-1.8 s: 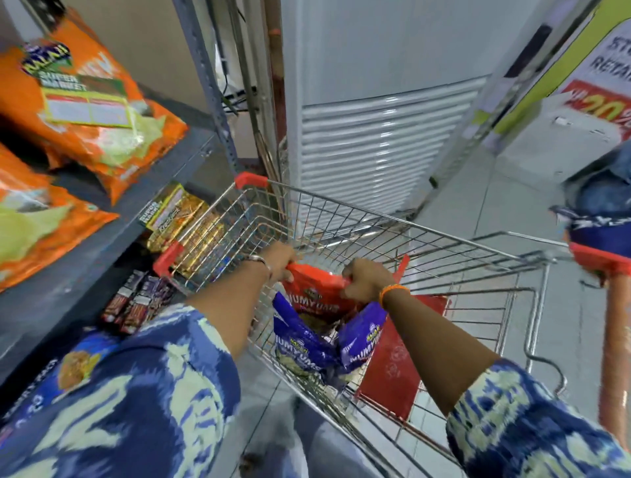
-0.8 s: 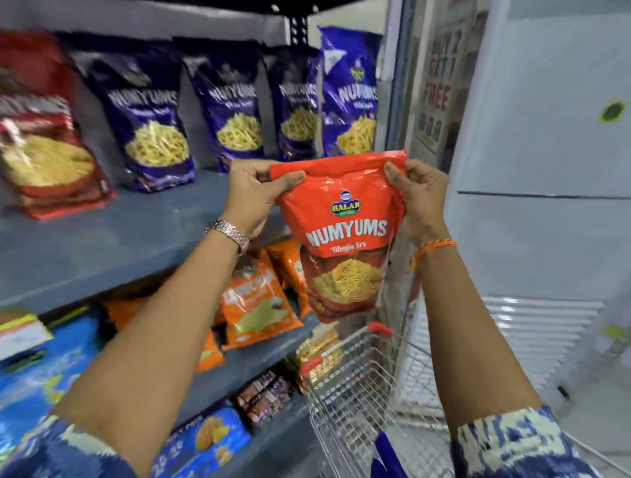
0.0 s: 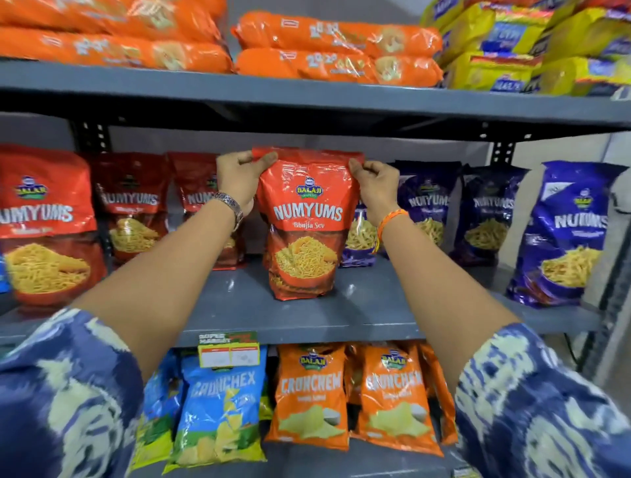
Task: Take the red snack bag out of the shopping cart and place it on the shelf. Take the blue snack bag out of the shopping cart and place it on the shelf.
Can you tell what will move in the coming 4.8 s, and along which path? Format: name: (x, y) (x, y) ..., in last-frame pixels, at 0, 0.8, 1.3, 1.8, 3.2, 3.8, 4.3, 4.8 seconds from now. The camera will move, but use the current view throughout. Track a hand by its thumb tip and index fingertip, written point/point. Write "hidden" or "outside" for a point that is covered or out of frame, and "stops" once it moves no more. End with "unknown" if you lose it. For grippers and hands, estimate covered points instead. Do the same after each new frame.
red Numyums snack bag: (307, 222) (297, 211) stops
blue Numyums snack bag: outside outside outside outside (462, 286) (363, 223) (349, 213) hidden
left hand: (276, 163)/(271, 161) (248, 176)/(221, 160) (469, 439)/(459, 397) outside (418, 216)/(418, 207) (334, 169)/(337, 161) (341, 171)/(336, 149) outside/(512, 437)
right hand: (346, 167)/(346, 171) (337, 189)/(338, 182) outside outside (501, 212)/(499, 221) (396, 171)/(396, 177) (402, 193)/(405, 187) outside

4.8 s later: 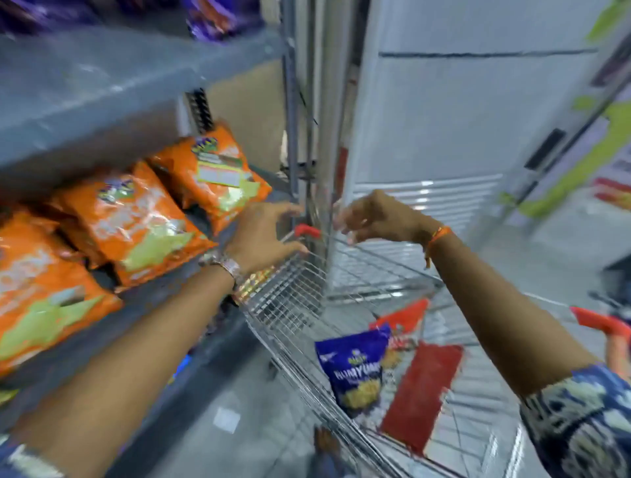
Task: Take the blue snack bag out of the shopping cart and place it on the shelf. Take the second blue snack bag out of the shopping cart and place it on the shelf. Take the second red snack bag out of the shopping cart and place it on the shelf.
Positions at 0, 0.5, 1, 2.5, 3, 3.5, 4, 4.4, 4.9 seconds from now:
blue Numyums snack bag: (355, 370) (390, 401) (387, 410) outside outside outside outside stops
red Numyums snack bag: (399, 330) (399, 330) (399, 330) (399, 330) (399, 330) (399, 330) (399, 330) (399, 330) (425, 378)
left hand: (313, 265)/(305, 225) (361, 404)/(357, 361) (349, 398)/(351, 392) outside outside outside outside (323, 248)/(315, 223) (383, 411)/(383, 365)
right hand: (356, 253)/(349, 238) (431, 409)/(435, 396) (412, 400)/(410, 395) outside outside (152, 62)/(199, 31) (242, 88)/(263, 39) (412, 283)/(414, 260) (453, 376)/(449, 369)

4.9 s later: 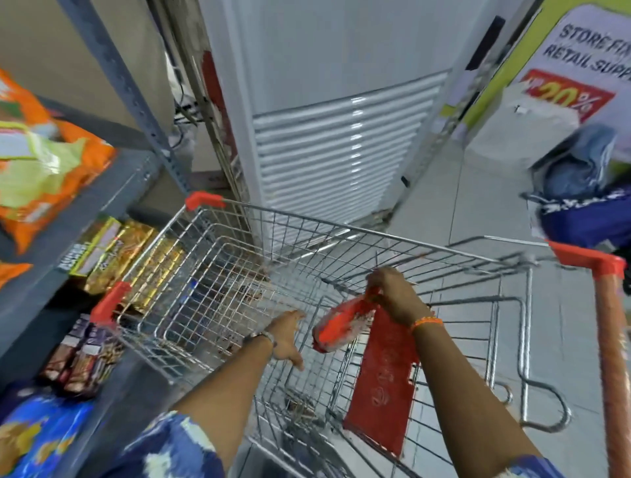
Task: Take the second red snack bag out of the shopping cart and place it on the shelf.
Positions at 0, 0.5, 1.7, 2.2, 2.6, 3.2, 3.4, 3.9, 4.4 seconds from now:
red Numyums snack bag: (343, 323) (311, 282) hidden hidden hidden hidden hidden hidden hidden
left hand: (307, 368)/(301, 312) (308, 334)/(286, 290) unknown
right hand: (372, 306)/(368, 299) (328, 242)/(331, 245) unknown

